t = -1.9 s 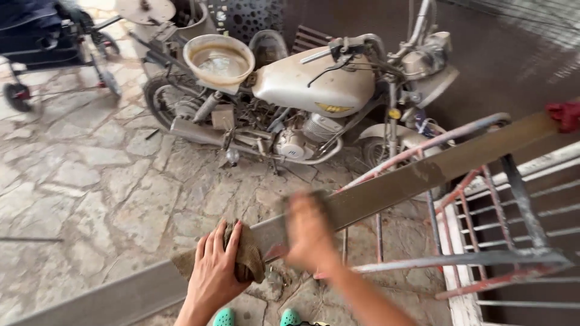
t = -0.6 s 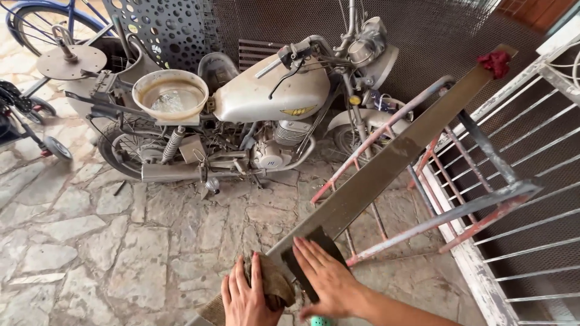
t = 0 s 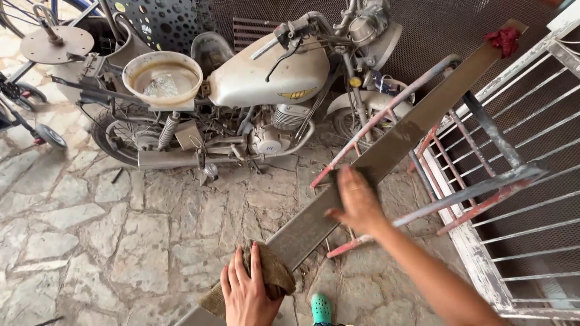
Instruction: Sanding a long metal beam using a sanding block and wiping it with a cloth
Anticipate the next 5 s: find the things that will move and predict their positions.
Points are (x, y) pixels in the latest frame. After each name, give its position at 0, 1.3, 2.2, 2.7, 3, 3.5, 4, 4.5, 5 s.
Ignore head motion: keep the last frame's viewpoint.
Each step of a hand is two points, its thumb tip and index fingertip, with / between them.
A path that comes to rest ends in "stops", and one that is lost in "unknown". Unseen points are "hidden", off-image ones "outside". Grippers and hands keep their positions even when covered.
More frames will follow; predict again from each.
dark sanding pad: (352, 191) (312, 249) (312, 241) (307, 224) (334, 201) (313, 260) (348, 222) (345, 202) (304, 252)
right hand: (331, 215)/(333, 180) (296, 289)/(291, 222) (304, 291)/(292, 230) (289, 279)/(293, 212) (302, 242)/(315, 191) (301, 288)/(298, 230) (322, 271)/(330, 209) (316, 230)/(329, 187) (308, 284)/(291, 223)

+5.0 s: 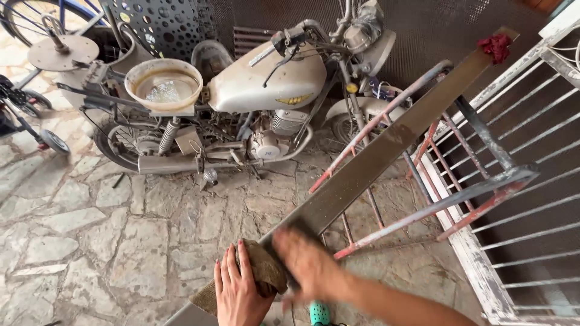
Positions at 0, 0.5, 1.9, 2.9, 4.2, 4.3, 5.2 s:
dark sanding pad: (296, 249) (318, 213) (293, 245) (337, 198) (322, 231) (320, 227) (328, 198)
left hand: (272, 285)/(239, 242) (275, 283)/(240, 242) (280, 276)/(240, 242) (283, 292)/(237, 244) (286, 291)/(241, 244) (286, 290)/(241, 245) (274, 288)/(238, 245)
right hand: (300, 280)/(284, 221) (305, 247)/(300, 199) (274, 283)/(280, 222) (311, 247)/(313, 188) (315, 276)/(296, 218) (314, 269)/(298, 214) (289, 211)/(309, 174)

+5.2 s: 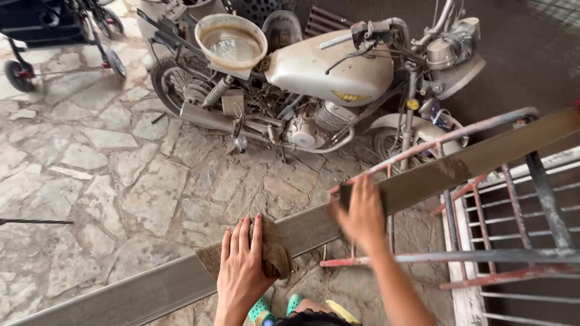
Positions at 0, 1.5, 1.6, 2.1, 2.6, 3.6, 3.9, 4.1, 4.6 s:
dark sanding pad: (362, 205) (358, 204) (341, 199) (320, 225) (332, 217) (389, 180) (391, 180) (390, 186) (312, 240)
olive-brown cloth: (251, 251) (252, 254) (252, 253) (251, 254) (247, 253) (327, 230) (350, 232) (229, 281) (140, 309)
left hand: (276, 271)/(257, 217) (273, 270)/(248, 224) (274, 270)/(248, 223) (276, 272)/(246, 224) (273, 271)/(245, 222) (352, 248)/(335, 201) (374, 244)/(358, 211) (279, 288)/(247, 268) (177, 323)/(122, 292)
right hand: (317, 203)/(350, 174) (317, 200)/(349, 175) (306, 198)/(338, 171) (310, 213)/(323, 183) (296, 227)/(322, 185) (360, 179)/(378, 152) (364, 183)/(377, 154) (360, 196)/(373, 162) (284, 277)/(289, 225)

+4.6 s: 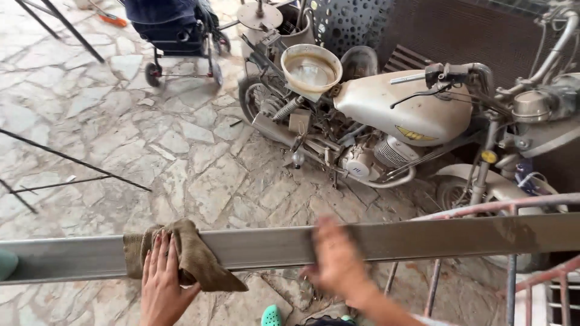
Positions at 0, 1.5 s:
dark sanding pad: (333, 249) (345, 228)
left hand: (203, 281)/(174, 237) (226, 269)/(206, 217)
right hand: (299, 274)/(316, 228) (309, 246)/(330, 204)

